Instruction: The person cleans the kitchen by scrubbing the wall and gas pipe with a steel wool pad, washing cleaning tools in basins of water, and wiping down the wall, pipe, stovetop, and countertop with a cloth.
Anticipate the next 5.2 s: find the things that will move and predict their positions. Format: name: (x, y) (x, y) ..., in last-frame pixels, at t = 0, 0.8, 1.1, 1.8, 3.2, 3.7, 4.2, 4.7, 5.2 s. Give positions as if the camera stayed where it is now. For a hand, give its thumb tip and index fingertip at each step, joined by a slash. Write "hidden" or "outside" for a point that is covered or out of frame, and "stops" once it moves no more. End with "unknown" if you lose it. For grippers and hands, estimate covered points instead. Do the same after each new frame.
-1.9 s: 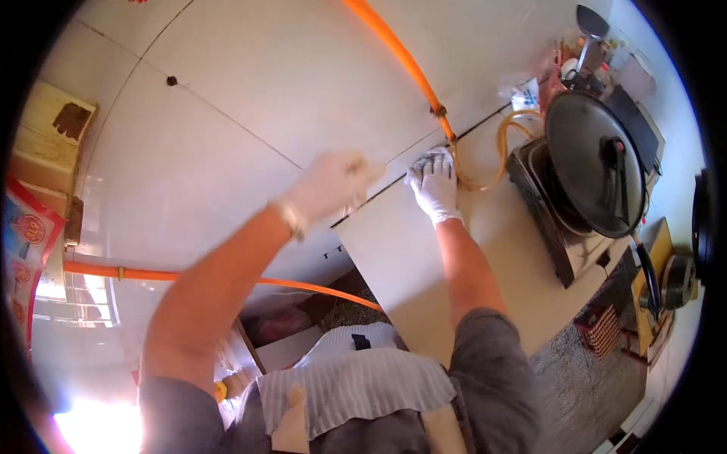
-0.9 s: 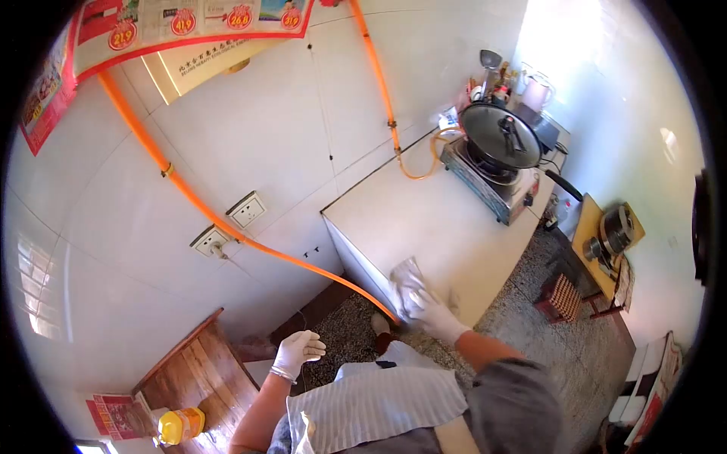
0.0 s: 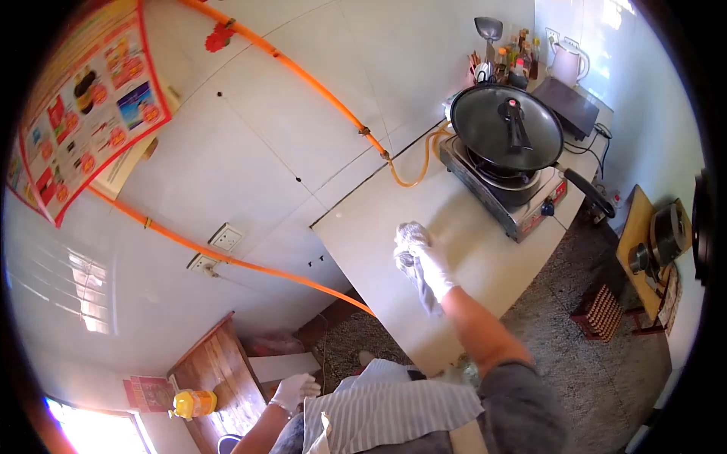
grey cleaning cloth: (410, 252) (372, 165) (343, 179) (373, 168) (367, 155) (346, 158) (345, 148) (328, 146) (309, 145)
left hand: (306, 375)/(313, 381) (355, 234)/(359, 220) (359, 245)/(363, 227) (356, 243)/(364, 226) (357, 242)/(363, 223) (355, 242)/(362, 225) (354, 248)/(361, 231) (356, 244)/(364, 225) (358, 243)/(363, 225)
right hand: (412, 238)/(412, 230) (361, 167)/(369, 159) (340, 182)/(348, 168) (369, 167)/(374, 163) (364, 149)/(372, 148) (342, 157)/(353, 150) (342, 148)/(352, 135) (330, 141)/(338, 124) (301, 155)/(308, 141)

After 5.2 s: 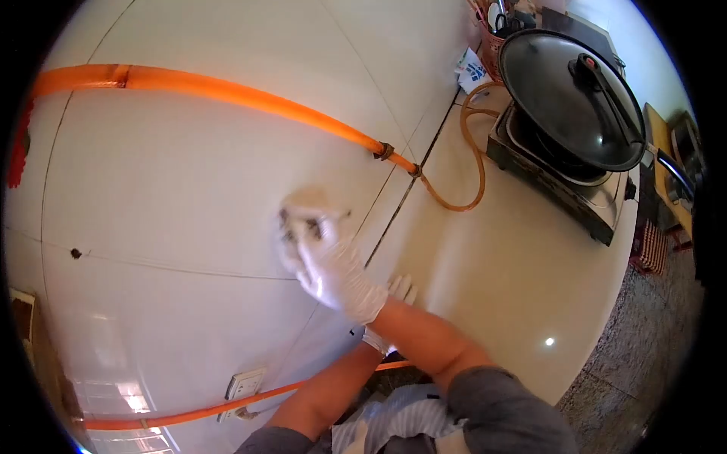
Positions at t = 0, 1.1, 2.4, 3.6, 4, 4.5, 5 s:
grey cleaning cloth: (298, 227) (352, 287) (134, 174) (357, 281) (386, 299) (415, 248) (355, 347)
left hand: (416, 312)/(414, 287) (417, 315)/(414, 287) (420, 319)/(418, 291) (420, 319)/(417, 298) (412, 420)/(412, 410) (378, 444)/(375, 437) (371, 449)/(369, 443)
right hand: (290, 252)/(292, 220) (338, 290)/(343, 278) (98, 237)/(42, 216) (365, 301)/(360, 301) (387, 298)/(379, 297) (403, 238)/(400, 224) (372, 351)/(361, 343)

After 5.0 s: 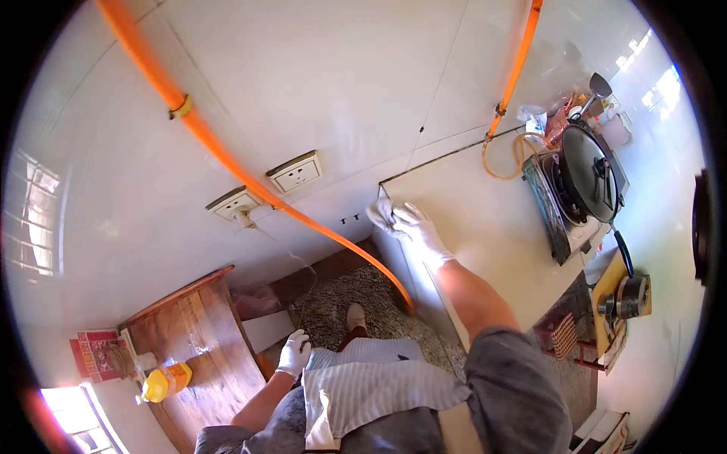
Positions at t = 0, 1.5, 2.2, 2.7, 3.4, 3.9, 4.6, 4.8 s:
grey cleaning cloth: (384, 216) hidden (559, 376) (622, 281) (589, 246) (573, 240) (541, 230) (548, 233)
portable gas stove: (559, 212) (559, 212) (559, 212) (559, 212) (568, 234) (549, 261) (508, 295) (505, 294)
black wok with glass lid: (590, 173) (590, 173) (590, 173) (590, 173) (585, 176) (568, 201) (521, 230) (515, 231)
left hand: (308, 344)/(307, 337) (438, 376)/(430, 374) (525, 321)/(521, 319) (553, 258)/(542, 257) (561, 224)/(554, 233) (541, 263)/(532, 267) (473, 306)/(469, 303) (449, 306)/(450, 304)
right hand: (397, 226)/(394, 214) (519, 425)/(514, 423) (575, 370)/(573, 365) (635, 275)/(630, 270) (584, 195)/(575, 198) (567, 215)/(558, 214) (540, 233)/(526, 228) (550, 238)/(535, 237)

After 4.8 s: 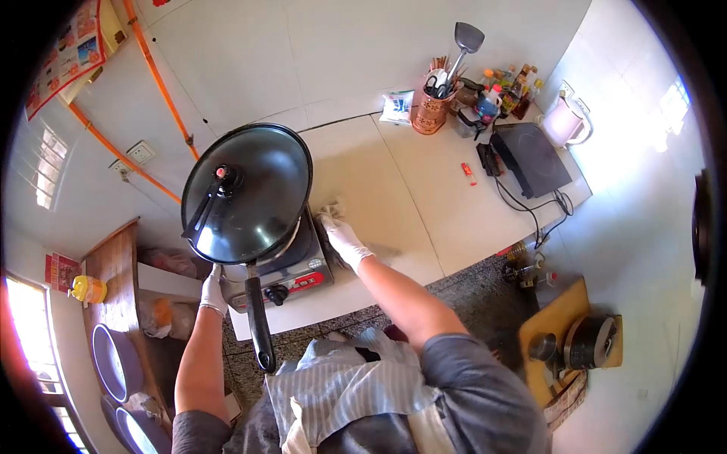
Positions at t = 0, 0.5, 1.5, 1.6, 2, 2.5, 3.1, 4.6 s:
grey cleaning cloth: (333, 212) (431, 224) (329, 164) (326, 159) (303, 138) (347, 253) (422, 275) hidden
left hand: (216, 262)/(225, 264) (201, 268)/(210, 271) (304, 338)/(296, 335) (307, 344)/(298, 340) (323, 368)/(315, 366) (311, 354)/(306, 350) (314, 406)/(316, 403) (528, 189)/(522, 193)
right hand: (323, 215)/(320, 217) (425, 245)/(449, 206) (338, 165)/(327, 159) (335, 154)/(325, 150) (315, 141)/(303, 136) (367, 259)/(351, 261) (446, 281)/(435, 276) (552, 151)/(549, 153)

